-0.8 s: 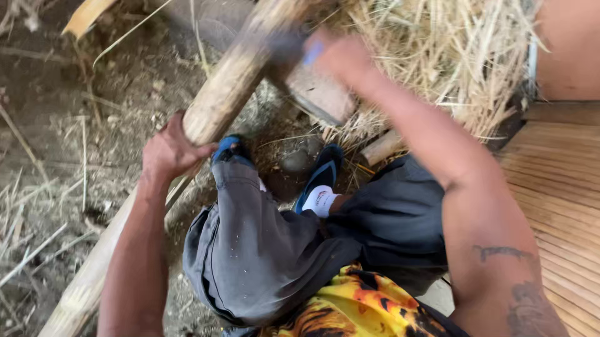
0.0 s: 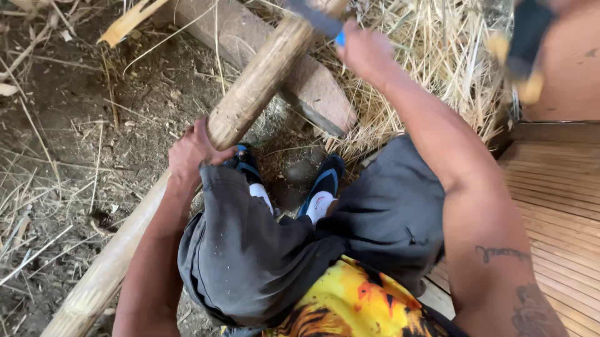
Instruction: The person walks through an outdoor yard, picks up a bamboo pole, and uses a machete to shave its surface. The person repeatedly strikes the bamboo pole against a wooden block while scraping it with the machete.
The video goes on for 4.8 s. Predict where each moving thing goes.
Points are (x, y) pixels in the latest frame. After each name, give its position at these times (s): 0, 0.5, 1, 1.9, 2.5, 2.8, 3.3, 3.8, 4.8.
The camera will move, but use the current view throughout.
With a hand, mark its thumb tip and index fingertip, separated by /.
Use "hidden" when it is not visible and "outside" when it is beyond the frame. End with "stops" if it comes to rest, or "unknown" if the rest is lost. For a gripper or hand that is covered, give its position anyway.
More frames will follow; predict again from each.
long bamboo pole: (230, 122) (228, 128) (238, 130) (245, 131) (236, 128) (234, 128) stops
machete with blue handle: (317, 19) (354, 1) (354, 20) (271, 74) (353, 26) (257, 74) (338, 23) (292, 25) (360, 24)
left hand: (237, 151)/(203, 118) (237, 153)/(202, 119) (242, 164)/(215, 124) (247, 164)/(216, 125) (243, 159)/(210, 116) (241, 158)/(206, 125) (238, 156)/(207, 121) stops
right hand: (343, 45)/(353, 36) (365, 28)/(375, 21) (363, 43)/(373, 34) (331, 87)/(328, 83) (360, 51)/(372, 37) (314, 90)/(315, 87) (349, 47)/(355, 36) (322, 57)/(330, 41) (364, 29)/(372, 20)

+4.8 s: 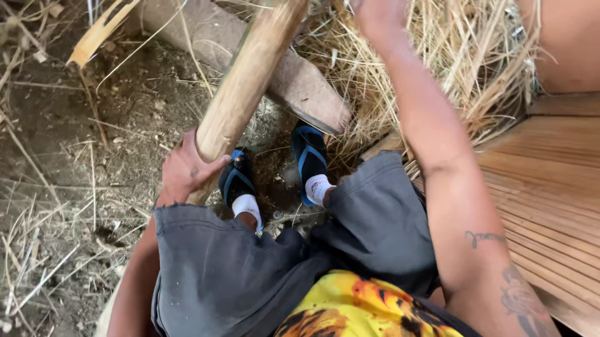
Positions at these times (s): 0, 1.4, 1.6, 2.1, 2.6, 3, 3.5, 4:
long bamboo pole: (219, 131) (234, 136) (233, 137) (207, 151) (203, 149) (204, 156) (210, 153) (215, 146)
machete with blue handle: (349, 4) (293, 11) (249, 89) (313, 21) (263, 79) (224, 125) (223, 112) (256, 59)
left hand: (225, 160)/(191, 131) (240, 161)/(207, 134) (240, 162)/(209, 135) (215, 178)/(183, 145) (210, 176)/(182, 148) (214, 179)/(180, 149) (221, 181)/(181, 152) (225, 174)/(186, 148)
right hand: (354, 8)/outside (335, 44)/(332, 36) (320, 68)/(321, 70) (338, 53)/(338, 38) unknown

